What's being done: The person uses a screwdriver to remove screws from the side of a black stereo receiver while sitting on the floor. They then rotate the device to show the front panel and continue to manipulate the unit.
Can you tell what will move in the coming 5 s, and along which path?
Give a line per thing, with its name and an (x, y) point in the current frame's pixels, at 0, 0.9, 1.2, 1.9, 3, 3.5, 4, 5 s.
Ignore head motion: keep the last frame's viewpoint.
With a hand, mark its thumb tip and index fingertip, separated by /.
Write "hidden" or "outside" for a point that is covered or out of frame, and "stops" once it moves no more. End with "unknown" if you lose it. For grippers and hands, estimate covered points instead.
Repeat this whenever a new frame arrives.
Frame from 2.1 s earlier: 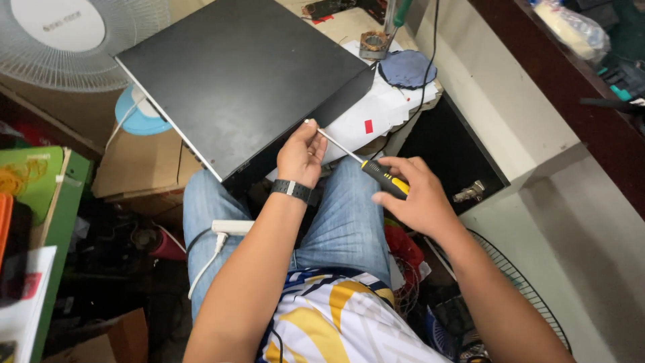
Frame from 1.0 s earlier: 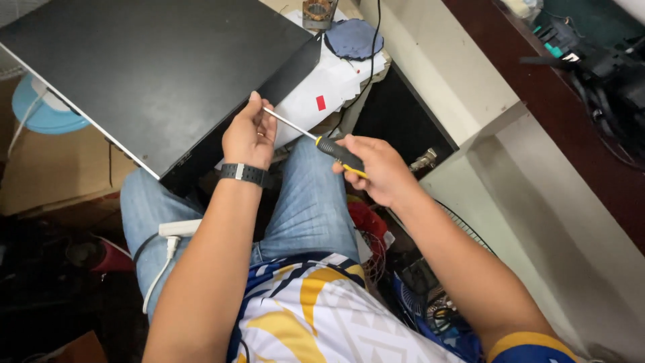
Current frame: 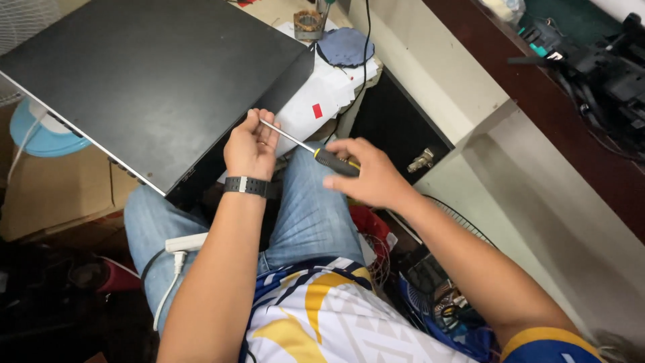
black and yellow screwdriver: (321, 155) (324, 153) (320, 160) (327, 151) (331, 155) (327, 155) (341, 166) (352, 88)
left hand: (251, 111)/(258, 111) (269, 117)/(272, 112) (269, 112)/(269, 120) (277, 114)/(278, 123) (271, 117)/(269, 116) (270, 112)/(264, 122) (307, 131)/(299, 129) (242, 135)/(231, 109)
right hand: (327, 185)/(329, 148) (335, 174)/(333, 146) (324, 176)/(324, 150) (338, 174)/(336, 149) (336, 170)/(332, 150) (334, 170)/(328, 150) (354, 166)/(336, 169) (351, 86)/(349, 75)

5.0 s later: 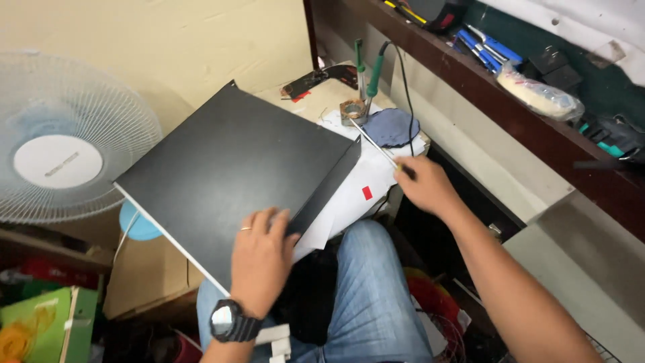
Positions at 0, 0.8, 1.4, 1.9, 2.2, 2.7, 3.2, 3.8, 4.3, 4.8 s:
black and yellow screwdriver: (399, 167) (369, 153) stops
left hand: (295, 235)/(286, 213) (272, 266)/(273, 253) (254, 314)/(209, 285) (246, 321)/(207, 287) (244, 315)/(215, 286) (223, 305)/(217, 280) (165, 263)/(164, 256) (148, 196)/(164, 193) (146, 200)/(174, 190) (149, 202)/(168, 198)
right hand: (397, 173)/(395, 160) (362, 156)/(358, 146) (180, 247)/(164, 221) (190, 256)/(180, 231) (210, 271)/(190, 251) (238, 283)/(222, 275) (301, 214)/(293, 208) (320, 176)/(354, 156) (263, 111)/(283, 110) (245, 116)/(274, 118)

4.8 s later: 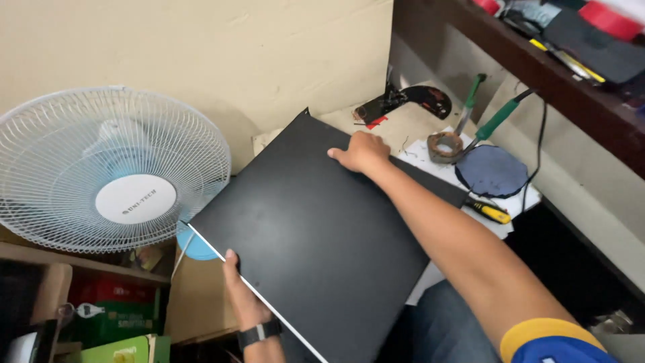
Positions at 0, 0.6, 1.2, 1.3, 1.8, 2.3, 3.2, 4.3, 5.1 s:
black stereo receiver: (317, 237) (341, 246) (338, 240) (333, 238) (324, 232) (328, 239) (343, 232) (353, 213) (347, 205)
left hand: (231, 252)/(247, 244) (246, 291)/(258, 277) (266, 318)/(281, 297) (269, 314)/(275, 305) (324, 307)/(290, 310) (300, 307)/(306, 297) (201, 308)/(220, 302) (250, 301)/(258, 288) (258, 293)/(278, 282)
right hand: (327, 150)/(355, 151) (318, 157)/(354, 144) (270, 168)/(300, 152) (271, 171)/(298, 152) (280, 169)/(301, 146) (341, 209)/(342, 182) (493, 271)/(479, 289) (486, 205)/(480, 221) (270, 158)/(277, 141)

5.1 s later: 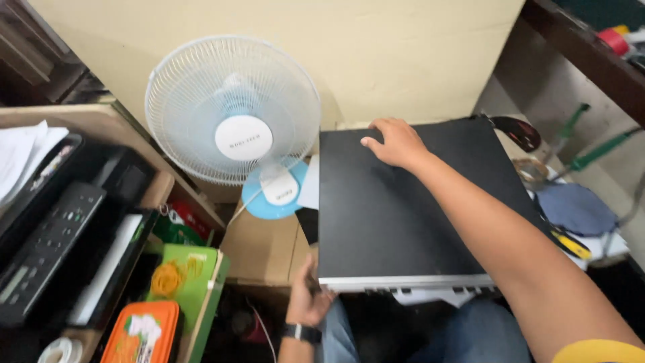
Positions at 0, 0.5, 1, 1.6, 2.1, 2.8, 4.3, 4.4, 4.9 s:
black stereo receiver: (418, 202) (431, 204) (439, 195) (437, 200) (435, 206) (468, 168) (461, 161) (463, 156) (456, 145)
left hand: (313, 255)/(332, 253) (313, 257)/(325, 246) (320, 243)/(327, 231) (319, 252)/(331, 237) (331, 257)/(333, 259) (345, 166)/(334, 187) (470, 178)/(480, 181) (469, 174)/(473, 180) (469, 162)/(464, 166)
right hand: (363, 139)/(370, 129) (351, 129)/(375, 138) (362, 127)/(373, 126) (614, 244)/(622, 234) (559, 267)/(556, 268) (615, 177)/(624, 181) (632, 166)/(622, 176) (638, 161)/(630, 174) (635, 164)/(633, 152)

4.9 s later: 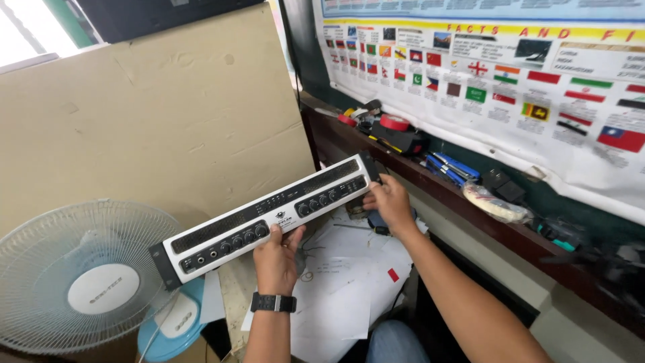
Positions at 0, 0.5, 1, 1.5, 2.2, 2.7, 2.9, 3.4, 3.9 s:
black stereo receiver: (267, 216) (271, 217) (273, 219) (281, 219) (277, 228) (283, 243) stops
black and yellow screwdriver: (379, 230) (377, 230) (364, 233) (299, 280) (348, 279) (368, 315) (350, 334) (348, 306) (356, 282)
pale pink cloth rag: (300, 262) (300, 262) hidden hidden (328, 298) (357, 355) outside (348, 341) (356, 320)
left hand: (274, 225)/(282, 227) (290, 248)/(288, 237) (295, 250)/(290, 233) (298, 257)/(294, 245) (295, 264)/(287, 245) (302, 283)/(284, 287) (301, 282)/(285, 291) (302, 285)/(297, 264) (304, 290)/(300, 272)
right hand: (372, 183)/(374, 175) (387, 235)/(379, 228) (368, 239)/(369, 234) (290, 271)/(294, 262) (344, 287)/(346, 272) (346, 319)/(351, 306) (320, 328)/(316, 312) (310, 309)/(317, 282) (335, 286)/(351, 263)

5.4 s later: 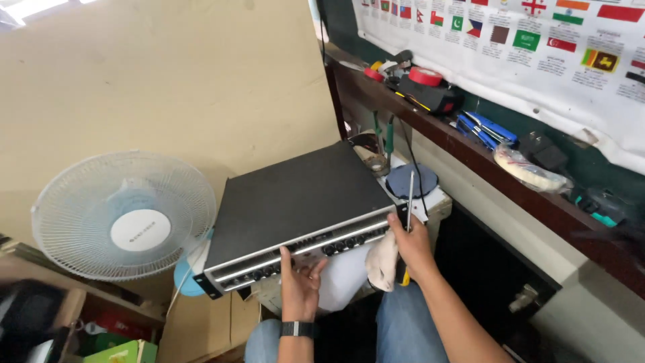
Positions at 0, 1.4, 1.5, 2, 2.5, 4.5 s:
black stereo receiver: (297, 214) (305, 210) stops
black and yellow screwdriver: (408, 230) (410, 230) (412, 229) (416, 222) (421, 226) (411, 225)
pale pink cloth rag: (382, 262) (389, 259) (394, 261) (397, 253) (404, 261) (397, 260)
left hand: (282, 248)/(299, 251) (300, 269)/(305, 284) (247, 276)/(247, 287) (233, 280)/(251, 288) (234, 285)/(251, 299) (226, 283)/(236, 289)
right hand: (391, 215)/(392, 216) (394, 217)/(397, 213) (394, 217)/(398, 214) (399, 211)/(401, 210) (404, 215)/(405, 215) (394, 215)/(396, 214)

